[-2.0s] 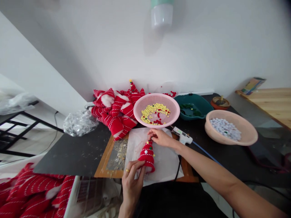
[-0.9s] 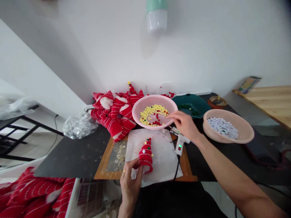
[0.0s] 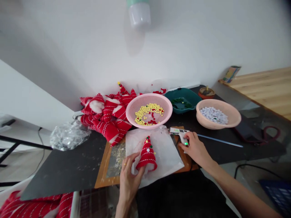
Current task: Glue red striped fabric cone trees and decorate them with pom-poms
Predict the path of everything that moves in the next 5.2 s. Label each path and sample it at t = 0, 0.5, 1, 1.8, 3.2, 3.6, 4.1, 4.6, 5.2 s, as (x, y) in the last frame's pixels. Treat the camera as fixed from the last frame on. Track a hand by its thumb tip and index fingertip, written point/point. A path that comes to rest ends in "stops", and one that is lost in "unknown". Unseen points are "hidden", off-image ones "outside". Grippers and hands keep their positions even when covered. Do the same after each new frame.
white hot glue gun: (181, 134) (183, 140) (181, 147) (175, 145) (169, 148) (171, 143) (170, 141) (168, 143) (169, 144)
left hand: (141, 164)/(138, 156) (143, 143)/(143, 138) (140, 167)/(139, 162) (143, 168)/(147, 164) (147, 167)/(150, 164) (146, 167)/(149, 163) (145, 168)/(149, 164) stops
right hand: (181, 144)/(185, 139) (186, 149)/(190, 141) (178, 158)/(175, 156) (173, 157)/(173, 158) (168, 159)/(162, 155) (170, 155)/(173, 158) (167, 151)/(170, 154) (167, 152)/(168, 151) (168, 153)/(166, 149)

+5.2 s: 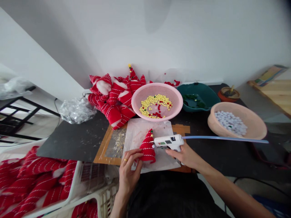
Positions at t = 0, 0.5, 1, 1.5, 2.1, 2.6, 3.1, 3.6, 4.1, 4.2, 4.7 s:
decorated red striped cone tree: (148, 148) (148, 149) (147, 148) (146, 148) (145, 150) (146, 148) (144, 153) (144, 153) (146, 149) stops
white hot glue gun: (170, 142) (181, 136) (188, 131) (186, 138) stops
small yellow pom-pom: hidden hidden hidden hidden hidden (141, 127) (140, 138) (139, 149) stops
left hand: (139, 159)/(143, 156) (139, 158)/(143, 155) (138, 158)/(141, 154) (136, 156)/(138, 153) (136, 157)/(139, 155) (137, 157)/(139, 155) (137, 157)/(139, 155) (137, 158)/(139, 155) (137, 157)/(140, 148) (137, 157)/(141, 148) (138, 158)/(142, 148)
right hand: (167, 150)/(166, 146) (175, 144)/(174, 146) (186, 140)/(185, 141) (168, 117)/(169, 122) (143, 112)/(143, 112) (144, 129)/(141, 120) (142, 144)/(133, 142) (141, 141)/(135, 142) (156, 109)/(156, 109) (153, 112)/(154, 111) (153, 114)/(153, 116)

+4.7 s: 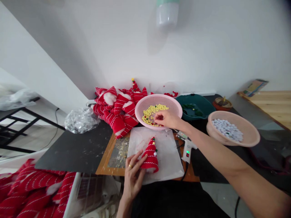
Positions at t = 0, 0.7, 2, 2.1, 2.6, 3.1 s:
small red pom-pom: (154, 121) (151, 149) (158, 142) (160, 136) hidden hidden
left hand: (143, 167)/(147, 156) (143, 168)/(148, 157) (141, 167)/(144, 157) (141, 167)/(144, 157) (144, 171)/(138, 155) (135, 166)/(134, 163)
right hand: (156, 123)/(156, 124) (153, 149)/(152, 152) (160, 142)/(160, 143) (162, 136)/(161, 137) (181, 140)/(174, 140) (161, 172)/(154, 171)

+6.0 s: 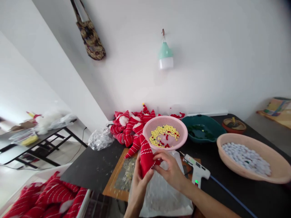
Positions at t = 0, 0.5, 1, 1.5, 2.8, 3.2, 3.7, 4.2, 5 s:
plain red striped cone tree: (146, 156) (150, 159) (147, 170) (137, 179) (135, 186) (137, 189) (134, 191) (131, 186) (149, 168)
left hand: (149, 166)/(143, 153) (152, 174)/(144, 156) (149, 179)/(147, 170) (139, 185)/(138, 184) (134, 183)/(135, 184) (131, 184)/(134, 189) (129, 183)/(129, 191) (129, 178)/(129, 184) (141, 183)/(144, 173)
right hand: (154, 166)/(153, 162) (160, 166)/(154, 166) (157, 179)/(153, 181) (142, 171)/(140, 161) (133, 185)/(133, 175) (132, 193)/(134, 177) (129, 197)/(133, 179) (125, 194)/(129, 176) (152, 178)/(150, 161)

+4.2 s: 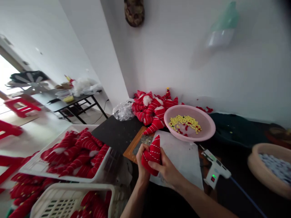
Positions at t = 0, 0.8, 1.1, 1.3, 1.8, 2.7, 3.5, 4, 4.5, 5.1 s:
plain red striped cone tree: (152, 156) (168, 148) (170, 146) (169, 147) (171, 151) (173, 151) (171, 155) (171, 152) (170, 151) (171, 160)
left hand: (151, 150)/(149, 154) (159, 158)/(164, 150) (162, 156)/(165, 152) (161, 154)/(161, 145) (168, 160)/(168, 152) (161, 153)/(159, 151) (164, 147)/(162, 144) (172, 162)/(169, 159) (166, 158)/(163, 157) (161, 142)/(156, 135)
right hand: (148, 161)/(151, 148) (170, 157)/(171, 143) (175, 158)/(174, 143) (178, 162)/(174, 143) (178, 157)/(175, 144) (179, 159)/(181, 155) (173, 158)/(173, 148) (174, 156)/(177, 152) (172, 155)/(176, 151) (176, 161)/(171, 146)

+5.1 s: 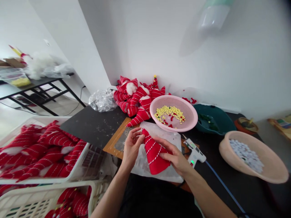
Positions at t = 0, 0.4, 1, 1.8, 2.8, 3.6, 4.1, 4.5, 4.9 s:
plain red striped cone tree: (155, 154) (155, 159) (149, 153) (150, 156) (154, 167) (155, 166) (156, 166) (155, 166) (158, 167)
left hand: (144, 137)/(140, 129) (141, 137)/(143, 129) (150, 162)/(149, 147) (148, 173)/(154, 170) (152, 146)/(151, 147) (157, 148)/(154, 148) (153, 145)/(154, 145) (153, 146)/(155, 146) (158, 143)/(155, 142)
right hand: (160, 155)/(155, 139) (160, 159)/(153, 141) (173, 153)/(170, 148) (162, 148)/(160, 143) (153, 149)/(152, 144) (157, 144)/(158, 143) (158, 144)/(159, 143) (158, 144)/(158, 143) (157, 143)/(156, 143)

